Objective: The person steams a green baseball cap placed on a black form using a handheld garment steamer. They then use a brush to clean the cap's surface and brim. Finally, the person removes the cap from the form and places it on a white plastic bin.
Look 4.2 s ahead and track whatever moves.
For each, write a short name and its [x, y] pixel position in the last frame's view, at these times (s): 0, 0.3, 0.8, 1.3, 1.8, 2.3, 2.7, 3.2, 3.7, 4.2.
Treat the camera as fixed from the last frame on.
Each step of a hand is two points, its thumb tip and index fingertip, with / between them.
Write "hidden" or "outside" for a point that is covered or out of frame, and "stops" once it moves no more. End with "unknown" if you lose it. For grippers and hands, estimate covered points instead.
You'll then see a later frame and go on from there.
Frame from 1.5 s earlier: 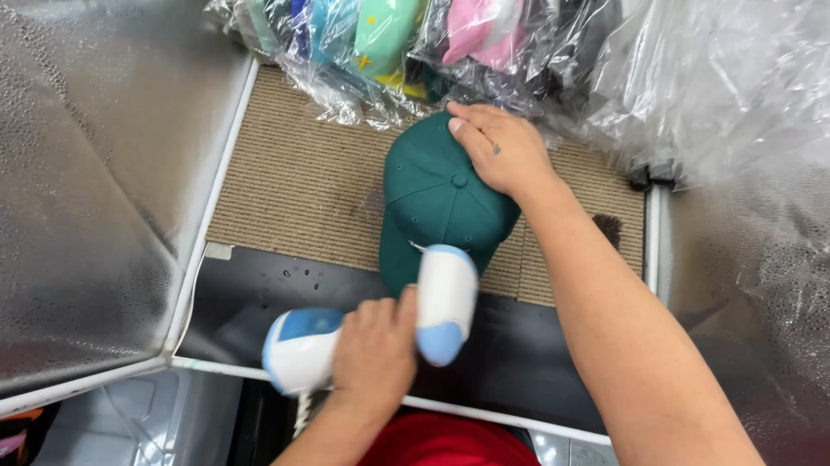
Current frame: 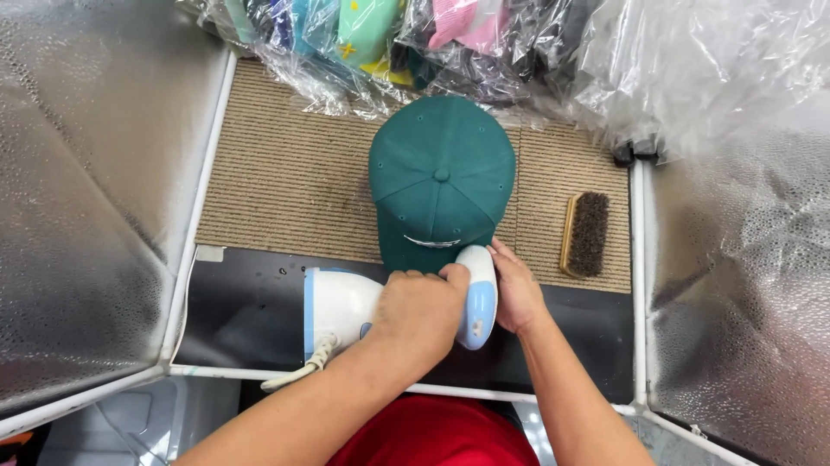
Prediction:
white and blue handheld garment steamer: [405, 311] [428, 287] [239, 273] [164, 141] [186, 149] stops
wooden bristle brush: [585, 234] [585, 234] [585, 234] [585, 234] [585, 234] [585, 234] [585, 234] [594, 216] [442, 141] [430, 69]
left hand: [431, 306]/[442, 274] [454, 287]/[465, 257] [287, 280]/[250, 244] [223, 129]/[160, 123] [240, 157]/[222, 147] [388, 275]/[374, 263] [399, 296]/[404, 295] [402, 302]/[403, 300] stops
right hand: [493, 248]/[486, 231] [516, 241]/[487, 241] [491, 253]/[489, 231] [488, 276]/[481, 258] [488, 281]/[478, 267] [485, 287]/[480, 267] [548, 267]/[567, 250] [591, 216]/[627, 180] [468, 260]/[465, 207] [479, 171]/[474, 130]

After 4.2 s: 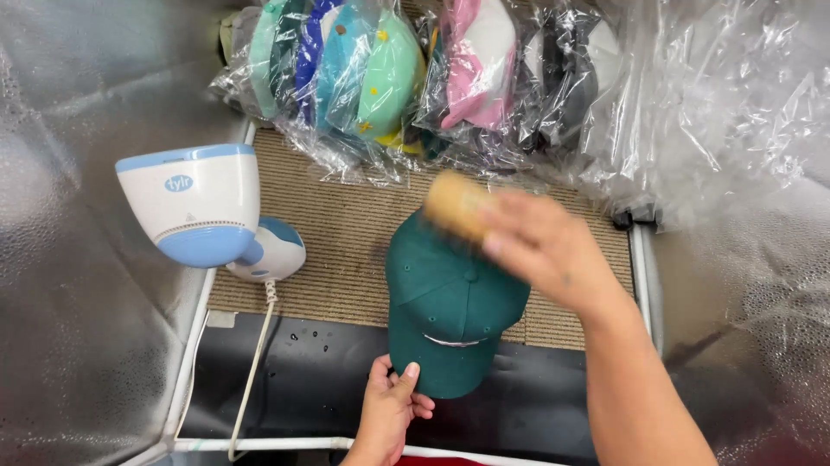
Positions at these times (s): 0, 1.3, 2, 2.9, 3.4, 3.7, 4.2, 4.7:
wooden bristle brush: [475, 216] [509, 295] [535, 302] [482, 290] [549, 258] [568, 305] [457, 262] [456, 198]
left hand: [411, 368]/[410, 362] [409, 361]/[405, 357] [407, 360]/[405, 354] [409, 362]/[406, 359] [407, 363]/[405, 359] [400, 366]/[370, 343] [456, 292]/[447, 259] [468, 219]/[458, 184]
right hand: [493, 250]/[487, 211] [508, 339]/[520, 301] [533, 322]/[553, 290] [491, 335]/[492, 302] [570, 271]/[566, 248] [577, 326]/[589, 309] [482, 303]/[521, 243] [471, 309]/[516, 282]

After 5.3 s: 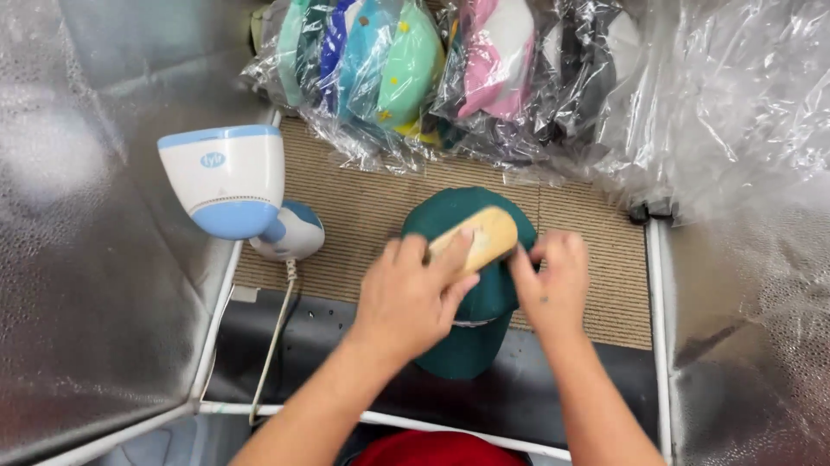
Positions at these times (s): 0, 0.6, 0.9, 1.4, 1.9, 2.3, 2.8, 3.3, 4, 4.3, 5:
wooden bristle brush: [467, 246] [362, 265] [447, 359] [378, 303] [354, 280] [355, 296] [445, 376] [471, 368] [509, 350] [509, 351] [406, 331]
left hand: [459, 262]/[442, 220] [380, 287]/[351, 253] [439, 375]/[450, 366] [359, 308]/[373, 287] [335, 277]/[343, 264] [332, 297]/[343, 283] [428, 389]/[429, 349] [458, 394]/[450, 345] [495, 355]/[494, 330] [489, 373]/[497, 331] [389, 320]/[405, 311]
right hand: [502, 248]/[528, 258] [458, 196]/[465, 179] [456, 199]/[463, 181] [457, 199]/[463, 181] [453, 199]/[462, 180] [453, 201]/[461, 182] [460, 200]/[465, 180] [461, 196]/[468, 179] [455, 193]/[461, 175] [456, 194]/[462, 176] [456, 200]/[462, 180]

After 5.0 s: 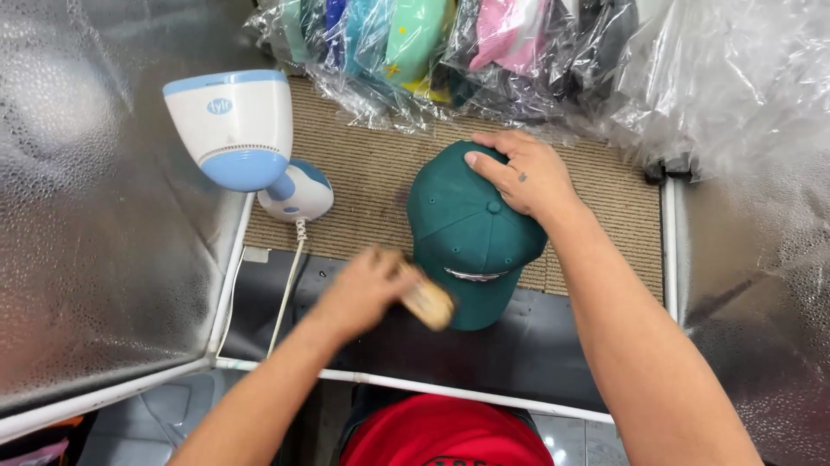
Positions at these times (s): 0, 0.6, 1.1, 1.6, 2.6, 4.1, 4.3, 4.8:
wooden bristle brush: [418, 295] [406, 267] [428, 276] [468, 310] [442, 214] [460, 195] [403, 158] [479, 219]
left hand: [400, 284]/[416, 275] [387, 263]/[401, 249] [412, 273]/[426, 256] [450, 309]/[451, 284] [456, 248]/[427, 196] [464, 228]/[444, 176] [411, 176]/[390, 152] [432, 268]/[386, 222]
right hand: [470, 158]/[475, 139] [470, 162]/[475, 146] [471, 155]/[475, 137] [471, 162]/[476, 142] [483, 149]/[476, 145] [508, 141]/[496, 137] [511, 139]/[506, 130] [496, 247]/[498, 220]

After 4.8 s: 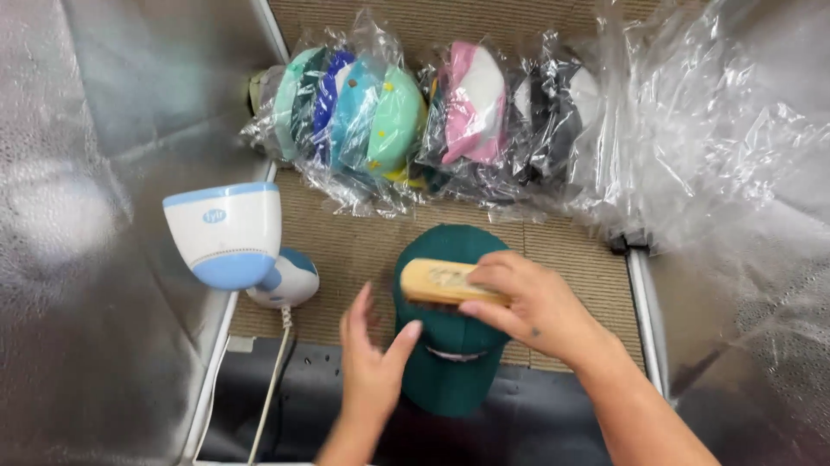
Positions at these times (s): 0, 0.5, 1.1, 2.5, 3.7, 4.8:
wooden bristle brush: [454, 285] [450, 190] [427, 159] [517, 306] [473, 372] [577, 356]
left hand: [415, 330]/[370, 288] [409, 349]/[413, 356] [402, 347]/[409, 354] [404, 344]/[409, 351] [393, 344]/[402, 348] [392, 320]/[386, 326]
right hand: [470, 311]/[471, 285] [470, 195]/[472, 189] [457, 199]/[462, 184] [515, 338]/[527, 305] [475, 398]/[480, 384] [572, 336]/[577, 324]

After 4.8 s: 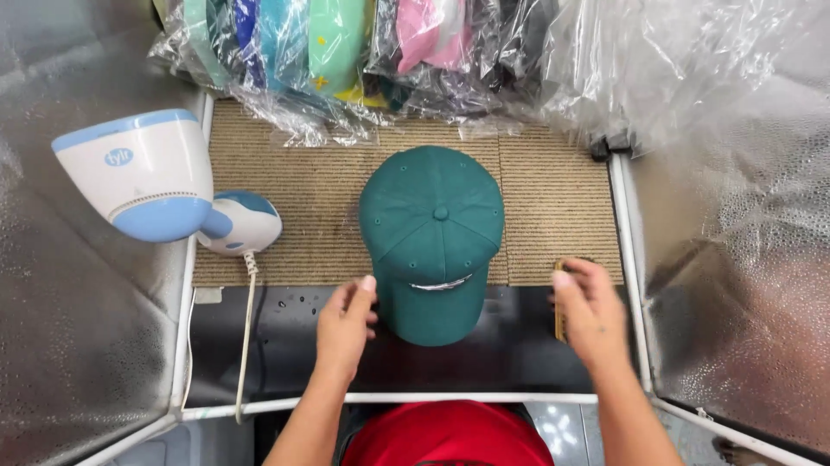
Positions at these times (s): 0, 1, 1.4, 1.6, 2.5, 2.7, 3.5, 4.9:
green baseball cap: [432, 242] [436, 249] [435, 242] [436, 237] [432, 166] [432, 182] [439, 285] [453, 321]
left hand: [371, 278]/[366, 284] [383, 199]/[355, 204] [395, 180]/[387, 179] [402, 183]/[393, 171] [373, 141]/[367, 163] [367, 169]/[365, 198] [449, 283]/[444, 265] [382, 268]/[398, 267]
right hand: [560, 277]/[565, 264] [493, 198]/[500, 188] [467, 192]/[470, 170] [465, 194]/[476, 169] [487, 130]/[499, 133] [491, 147]/[501, 148] [492, 249]/[489, 243] [530, 282]/[475, 278]

